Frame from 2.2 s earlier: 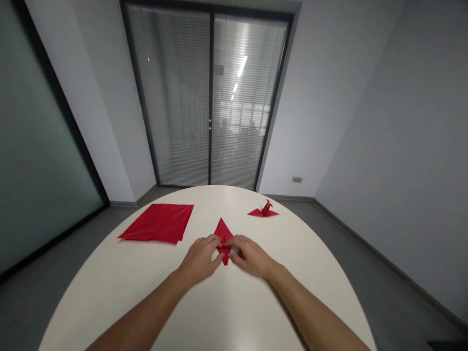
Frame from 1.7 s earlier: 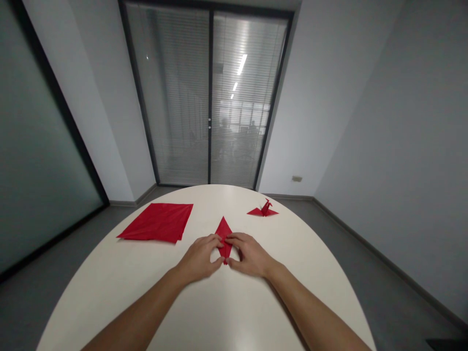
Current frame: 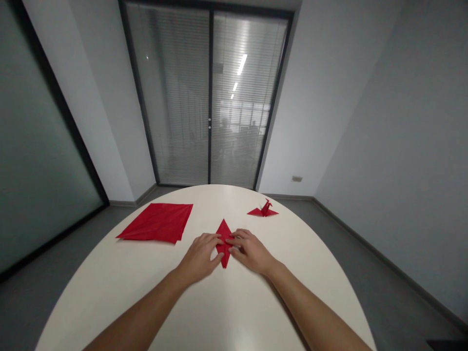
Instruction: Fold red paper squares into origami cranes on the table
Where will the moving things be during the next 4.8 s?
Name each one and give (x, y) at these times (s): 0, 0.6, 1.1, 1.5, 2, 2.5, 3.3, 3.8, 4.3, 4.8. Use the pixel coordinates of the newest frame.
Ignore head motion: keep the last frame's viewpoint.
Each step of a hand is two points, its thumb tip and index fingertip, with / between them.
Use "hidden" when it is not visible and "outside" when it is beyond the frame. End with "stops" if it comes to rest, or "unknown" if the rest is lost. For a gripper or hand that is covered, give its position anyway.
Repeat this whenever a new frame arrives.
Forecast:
left hand: (221, 253)/(225, 245) (223, 256)/(226, 243) (221, 256)/(225, 237) (220, 252)/(225, 235) (220, 249)/(221, 243) (220, 248)/(220, 244) (219, 248)/(221, 243) (219, 248)/(221, 242) (219, 248)/(221, 241) (215, 244)/(219, 244)
right hand: (231, 249)/(224, 243) (229, 255)/(226, 239) (232, 246)/(233, 242) (235, 243)/(232, 243) (238, 249)/(231, 245) (243, 254)/(234, 249) (246, 255)/(235, 250) (241, 255)/(236, 254) (244, 249)/(240, 250) (242, 248)/(242, 246)

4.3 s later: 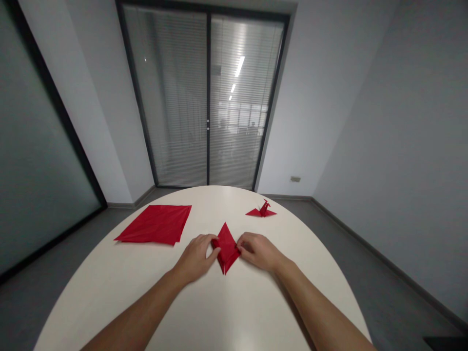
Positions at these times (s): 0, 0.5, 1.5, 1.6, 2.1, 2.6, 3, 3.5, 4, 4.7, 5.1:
left hand: (217, 248)/(219, 242) (213, 245)/(217, 244) (215, 238)/(216, 235) (216, 239)/(217, 234) (226, 252)/(228, 234) (224, 254)/(230, 236) (226, 257)/(236, 246) (224, 262)/(237, 249) (222, 262)/(236, 251) (217, 253)/(228, 248) (223, 256)/(228, 247)
right hand: (242, 249)/(238, 250) (240, 249)/(240, 246) (233, 246)/(231, 240) (233, 246)/(230, 237) (234, 238)/(232, 225) (237, 244)/(234, 226) (239, 246)/(230, 230) (246, 240)/(240, 238) (249, 237)/(243, 237) (235, 247)/(232, 232) (231, 259)/(227, 237)

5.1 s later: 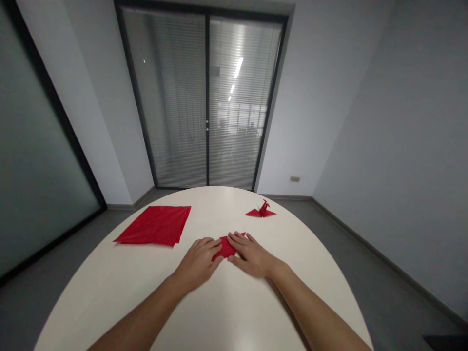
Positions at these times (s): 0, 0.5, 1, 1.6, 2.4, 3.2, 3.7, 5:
left hand: (222, 257)/(226, 248) (216, 253)/(223, 252) (219, 253)/(221, 256) (217, 251)/(222, 248) (224, 255)/(224, 246) (226, 260)/(224, 245) (228, 270)/(226, 244) (225, 263)/(229, 252)
right hand: (229, 259)/(226, 237) (232, 250)/(227, 249) (232, 250)/(228, 251) (242, 246)/(235, 247) (246, 256)/(237, 261) (237, 259)/(227, 249) (236, 260)/(228, 249) (233, 265)/(228, 252)

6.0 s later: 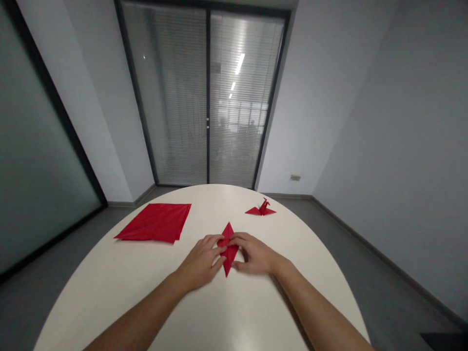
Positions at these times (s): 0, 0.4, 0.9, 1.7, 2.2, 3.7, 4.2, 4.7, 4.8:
partly folded red origami paper: (229, 248) (229, 248) (229, 248) (229, 247) (230, 246) (234, 237) stops
left hand: (223, 258)/(230, 250) (224, 258)/(229, 255) (227, 269)/(229, 259) (221, 255)/(226, 257) (221, 255)/(226, 256) (216, 253)/(211, 239) (223, 257)/(223, 242) (224, 262)/(225, 243) (224, 262)/(224, 243)
right hand: (235, 266)/(226, 246) (233, 255)/(227, 248) (234, 250)/(229, 249) (236, 245)/(228, 236) (234, 243)/(230, 246) (224, 258)/(227, 234) (226, 258)/(226, 235) (230, 253)/(235, 231) (229, 255)/(232, 231)

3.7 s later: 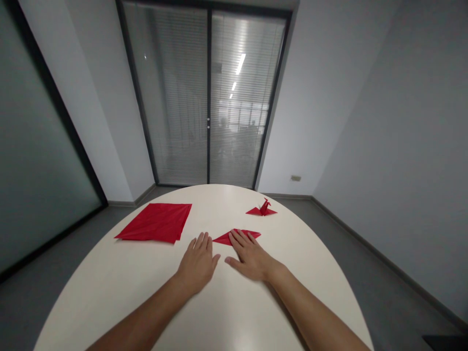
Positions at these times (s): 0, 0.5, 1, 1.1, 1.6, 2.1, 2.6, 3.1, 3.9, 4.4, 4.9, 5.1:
partly folded red origami paper: (235, 238) (235, 238) (235, 238) (235, 238) (233, 241) (231, 245) stops
left hand: (217, 254)/(213, 239) (225, 258)/(225, 243) (226, 263)/(226, 244) (226, 263)/(226, 244) (226, 261)/(232, 245) (221, 253)/(226, 246) (220, 253)/(225, 244) (217, 250)/(223, 248) (217, 251)/(221, 247) (218, 247)/(222, 248) (217, 245)/(221, 245) (216, 244)/(220, 244)
right hand: (226, 259)/(228, 235) (227, 260)/(228, 236) (232, 254)/(236, 231) (231, 256)/(234, 231) (236, 258)/(228, 237) (244, 253)/(229, 242) (242, 246)/(238, 248) (243, 245)/(239, 246) (240, 244)/(234, 243) (238, 250)/(230, 246) (239, 250)/(232, 243) (238, 250)/(233, 243)

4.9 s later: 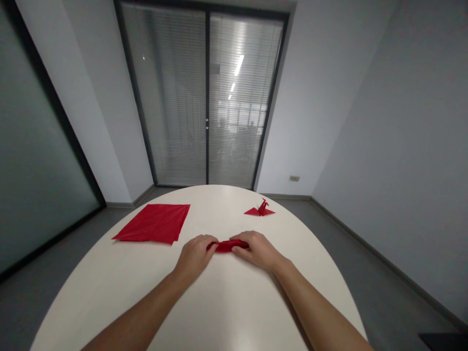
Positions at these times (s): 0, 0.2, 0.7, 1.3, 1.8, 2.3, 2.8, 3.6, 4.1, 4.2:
partly folded red origami paper: (226, 246) (226, 245) (229, 251) (221, 251) (226, 243) (226, 240) (226, 240) (221, 237) stops
left hand: (214, 245)/(218, 245) (213, 243)/(217, 243) (213, 245)/(217, 248) (211, 244)/(213, 241) (217, 254)/(226, 249) (214, 248)/(218, 250) (212, 247)/(218, 245) (214, 255)/(223, 251) (219, 258)/(227, 245) (218, 259)/(226, 247)
right hand: (236, 249)/(229, 242) (235, 249)/(230, 242) (236, 247)/(236, 250) (224, 255)/(219, 243) (233, 246)/(223, 239) (232, 246)/(227, 248) (234, 242)/(230, 244) (230, 248)/(224, 244) (225, 257)/(220, 244) (225, 260)/(219, 244)

